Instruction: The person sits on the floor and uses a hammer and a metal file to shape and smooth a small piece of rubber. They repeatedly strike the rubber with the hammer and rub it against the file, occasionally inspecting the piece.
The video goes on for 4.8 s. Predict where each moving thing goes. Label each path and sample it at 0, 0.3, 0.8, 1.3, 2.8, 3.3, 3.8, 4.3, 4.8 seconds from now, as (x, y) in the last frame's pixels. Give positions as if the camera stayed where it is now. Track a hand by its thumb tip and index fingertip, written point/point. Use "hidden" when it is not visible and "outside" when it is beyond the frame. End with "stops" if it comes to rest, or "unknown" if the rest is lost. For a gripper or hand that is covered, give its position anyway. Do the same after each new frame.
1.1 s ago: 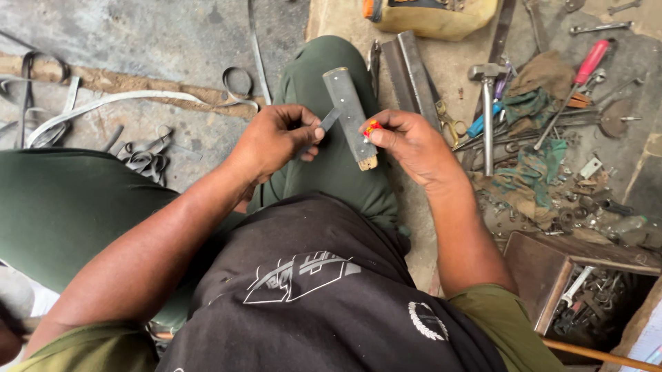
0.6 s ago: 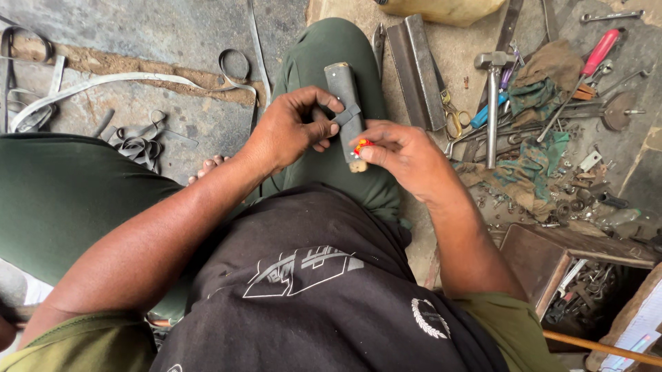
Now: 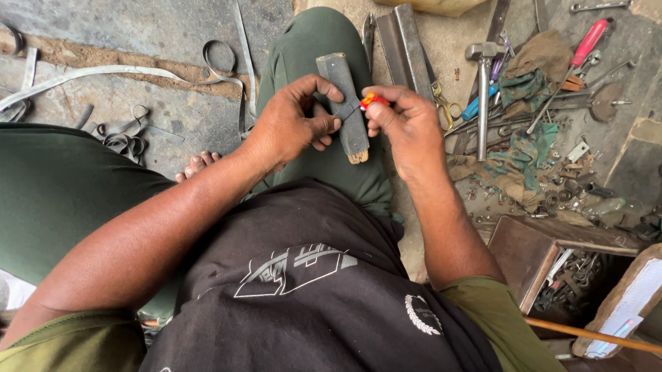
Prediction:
small red and yellow glue tube: (372, 101) (358, 99) (356, 98) (353, 100) hidden hidden hidden hidden hidden
right hand: (371, 106)/(366, 93) (357, 106)/(357, 93) (353, 102)/(356, 96) (351, 102)/(354, 100) (352, 158)/(345, 108) (358, 152)/(353, 101) (353, 163)/(350, 104) (350, 161)/(347, 105) (351, 162)/(353, 103)

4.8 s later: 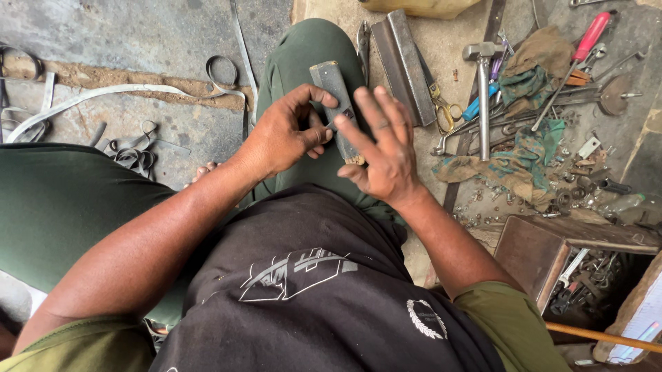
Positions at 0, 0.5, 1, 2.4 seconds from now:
small dark rubber strip: (337, 121) (332, 125) (335, 124) (280, 59)
gray-covered wooden block: (338, 113) (337, 113) (337, 112) (411, 151)
left hand: (331, 132)/(333, 106) (330, 132)/(333, 104) (330, 132)/(332, 105) (273, 74)/(271, 71)
right hand: (348, 165)/(348, 107) (345, 164)/(347, 105) (346, 160)/(351, 105) (405, 167)/(434, 139)

